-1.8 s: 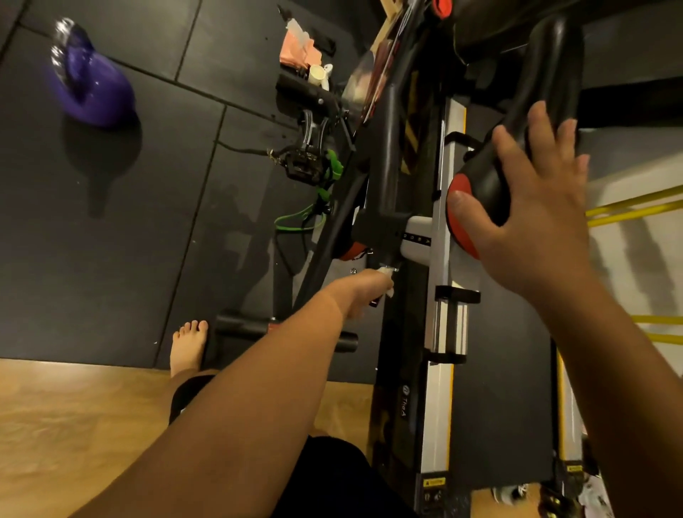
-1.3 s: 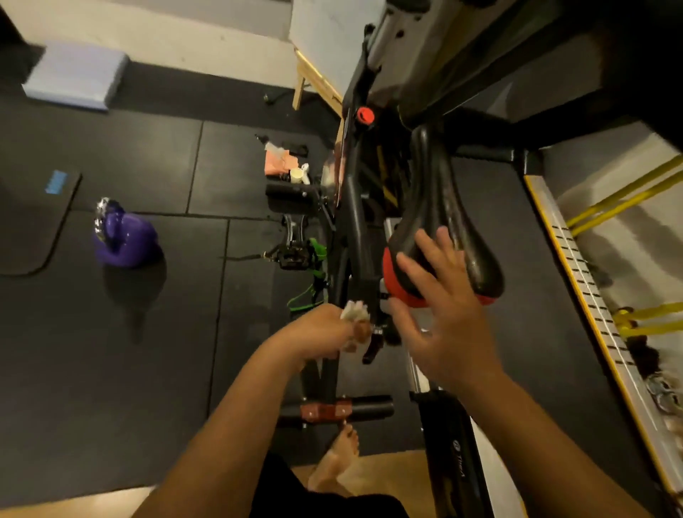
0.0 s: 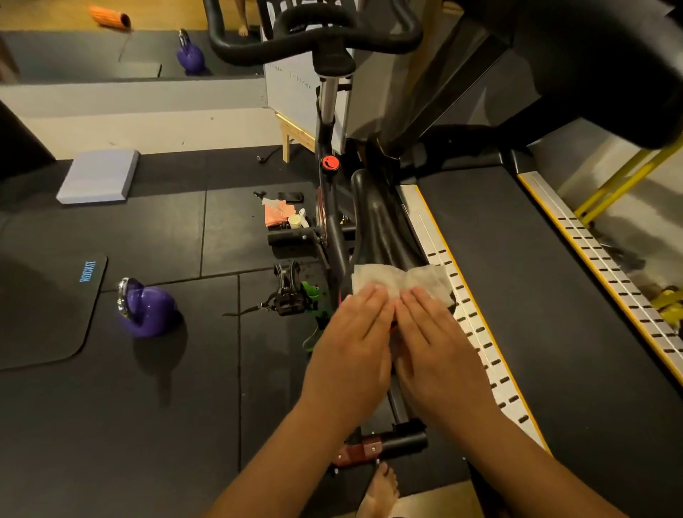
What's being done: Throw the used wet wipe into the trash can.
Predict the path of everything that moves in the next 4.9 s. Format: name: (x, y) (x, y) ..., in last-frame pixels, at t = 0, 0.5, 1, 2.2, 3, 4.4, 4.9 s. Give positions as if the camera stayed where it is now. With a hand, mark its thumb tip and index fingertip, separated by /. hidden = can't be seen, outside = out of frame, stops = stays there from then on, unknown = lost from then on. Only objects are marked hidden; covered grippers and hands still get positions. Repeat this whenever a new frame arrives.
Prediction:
white wet wipe: (400, 281) (386, 238) (361, 179) (394, 281) (387, 280) (381, 217) (362, 167)
left hand: (389, 335)/(390, 305) (393, 285)/(393, 259) (366, 205)/(371, 200) (373, 276)/(393, 282) (383, 288)/(395, 292) (363, 235)/(371, 219) (352, 180)/(351, 190)
right hand: (394, 340)/(396, 306) (402, 282)/(388, 274) (382, 204)/(375, 207) (397, 292)/(390, 298) (395, 306)/(386, 308) (407, 224)/(390, 217) (366, 166)/(358, 175)

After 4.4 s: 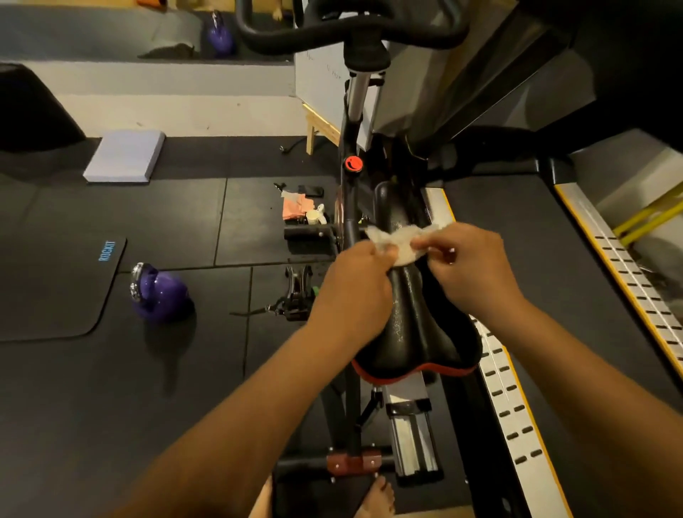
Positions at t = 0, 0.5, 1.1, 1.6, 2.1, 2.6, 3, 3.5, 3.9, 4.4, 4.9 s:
white wet wipe: (403, 241) (387, 180) (383, 193) (400, 245) (431, 351) (383, 321) (381, 232) (378, 223) (390, 263) (407, 359) (429, 392)
left hand: (381, 261)/(392, 242) (375, 194)/(372, 204) (378, 189)/(372, 221) (386, 260)/(384, 275) (408, 410)/(424, 371) (356, 342)/(381, 339) (376, 363)/(379, 318) (382, 351)/(369, 308) (378, 340)/(371, 307) (374, 340)/(376, 317) (437, 404)/(415, 392)
right hand: (433, 251)/(413, 241) (391, 180)/(382, 189) (374, 181)/(373, 207) (421, 245)/(431, 283) (448, 339)/(446, 312) (379, 353)/(373, 334) (410, 246)/(396, 230) (403, 231)/(388, 221) (411, 266)/(398, 258) (422, 376)/(410, 369) (464, 389)/(427, 378)

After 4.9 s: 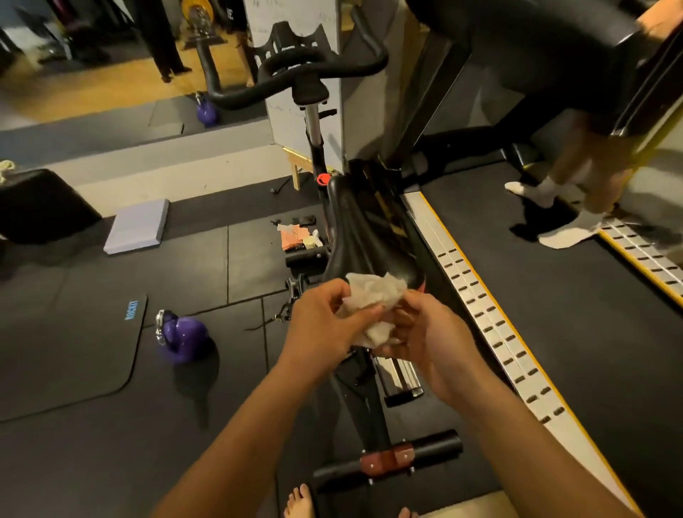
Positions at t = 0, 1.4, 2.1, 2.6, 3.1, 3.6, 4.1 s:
white wet wipe: (374, 302) (380, 315) (565, 416) outside outside outside outside
left hand: (380, 308)/(366, 306) (377, 304)/(373, 273) (554, 370)/(544, 378) outside outside outside outside
right hand: (397, 292)/(371, 293) (388, 309)/(394, 299) (620, 415)/(619, 418) outside outside outside outside

